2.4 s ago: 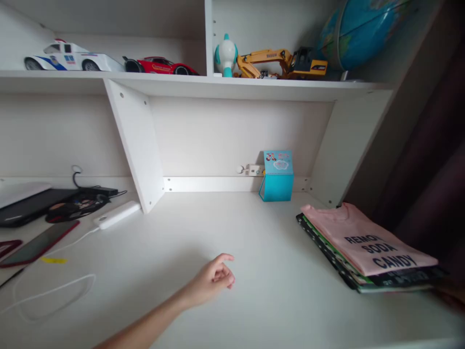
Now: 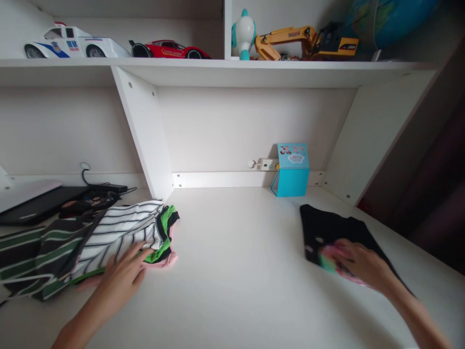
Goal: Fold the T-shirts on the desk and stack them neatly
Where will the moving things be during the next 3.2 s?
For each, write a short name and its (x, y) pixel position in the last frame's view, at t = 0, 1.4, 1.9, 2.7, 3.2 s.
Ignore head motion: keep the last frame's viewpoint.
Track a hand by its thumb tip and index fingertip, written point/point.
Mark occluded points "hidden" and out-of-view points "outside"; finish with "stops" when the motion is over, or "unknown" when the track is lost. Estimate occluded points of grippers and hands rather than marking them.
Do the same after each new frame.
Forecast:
black T-shirt with rainbow print: hidden (260, 221) (262, 249) (264, 271) (256, 257)
left hand: (140, 262)/(152, 252) (240, 156)/(243, 158) unknown

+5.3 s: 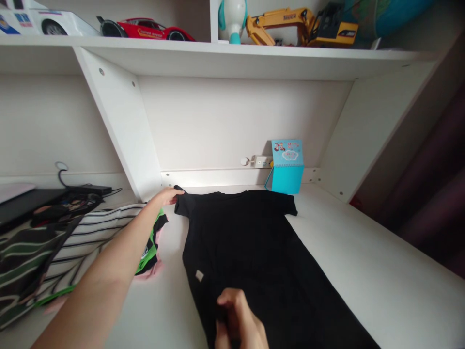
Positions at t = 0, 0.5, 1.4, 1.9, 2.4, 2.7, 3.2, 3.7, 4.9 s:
black T-shirt with rainbow print: hidden (262, 260) (259, 251) (254, 250) (245, 230) (239, 255) (237, 251) (238, 256) (229, 265)

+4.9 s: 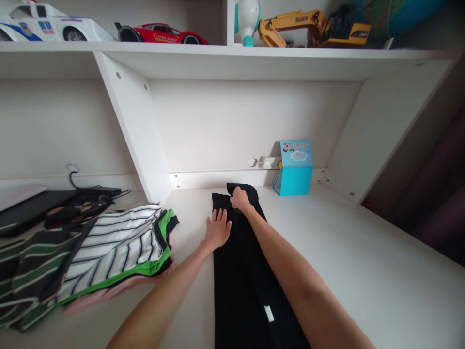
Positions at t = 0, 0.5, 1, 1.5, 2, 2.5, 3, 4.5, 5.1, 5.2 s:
black T-shirt with rainbow print: (246, 267) (254, 277) (254, 277) (254, 277) (254, 277) (254, 277) (266, 291) (261, 210) (254, 252) (253, 253)
left hand: (230, 221)/(226, 211) (231, 221)/(227, 212) (228, 217)/(224, 205) (251, 215)/(244, 201) (255, 224)/(247, 211) outside (233, 328)/(246, 307) (227, 230)/(237, 227) (245, 219)/(243, 209) (244, 222)/(237, 210)
right hand: (229, 197)/(233, 195) (316, 302)/(311, 291) unknown

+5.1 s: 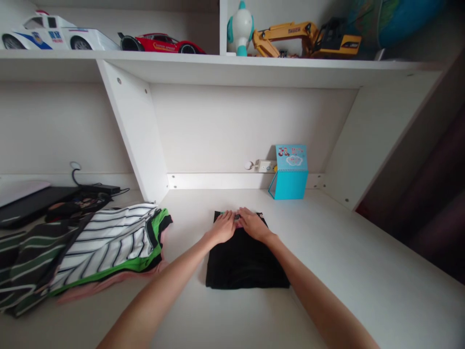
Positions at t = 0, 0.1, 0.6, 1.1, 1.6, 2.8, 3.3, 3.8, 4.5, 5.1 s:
black T-shirt with rainbow print: (243, 254) (242, 255) (239, 250) (242, 229) (248, 223) hidden (360, 257) stops
white T-shirt with black stripes: (103, 242) (103, 242) (103, 242) (103, 242) (103, 242) (103, 242) (103, 242) (113, 239) (203, 231) (256, 177)
left hand: (236, 222)/(235, 211) (235, 224)/(230, 212) (218, 220)/(221, 211) (234, 297)/(245, 277) (232, 235)/(233, 222) (225, 233)/(229, 221) (173, 211)/(173, 205) (134, 186)/(135, 187) (190, 138)/(192, 144) (151, 108)/(145, 104)
right hand: (243, 220)/(238, 213) (239, 223)/(237, 213) (238, 260)/(238, 238) (270, 214)/(260, 208) (255, 249)/(260, 230) unknown

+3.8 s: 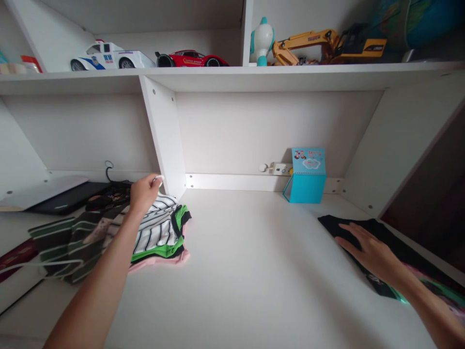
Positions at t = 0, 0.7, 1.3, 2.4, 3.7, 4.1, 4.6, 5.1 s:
white T-shirt with black stripes: (149, 223) (228, 220) (280, 171) (367, 269) (305, 195) (268, 208) (268, 227) (266, 260)
gray-purple T-shirt with picture panels: hidden hidden hidden (212, 193) (162, 222) stops
left hand: (164, 180)/(163, 181) (220, 139)/(219, 144) (186, 113)/(180, 110) (189, 173)/(192, 172) (208, 126)/(209, 122) (225, 160)/(224, 160) (207, 253)/(224, 254) (282, 252)/(291, 258)
right hand: (340, 238)/(338, 228) (285, 211)/(282, 210) (387, 97)/(389, 87) (395, 178)/(394, 171) unknown

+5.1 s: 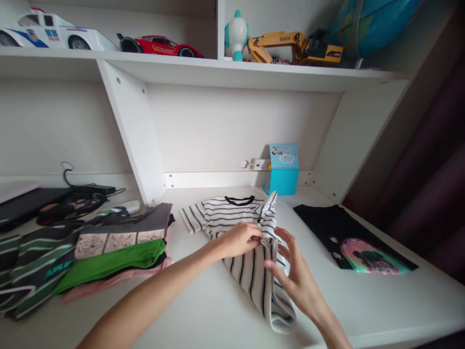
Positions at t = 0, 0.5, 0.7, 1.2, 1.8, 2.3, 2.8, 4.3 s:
white T-shirt with black stripes: (247, 254) (250, 250) (247, 246) (243, 237) (221, 221) (212, 193) (270, 180) (245, 259)
left hand: (262, 244)/(270, 249) (239, 216)/(239, 213) (238, 204)/(234, 200) (246, 183)/(254, 184) (209, 133)/(216, 132) (155, 105)/(146, 105) (156, 117)/(146, 117) (226, 214)/(224, 205)
right hand: (264, 261)/(269, 232) (274, 209)/(280, 207) (256, 200)/(257, 201) (243, 206)/(232, 190) (241, 190)/(238, 186) (285, 173)/(290, 173) (366, 112)/(345, 112) (275, 244)/(269, 244)

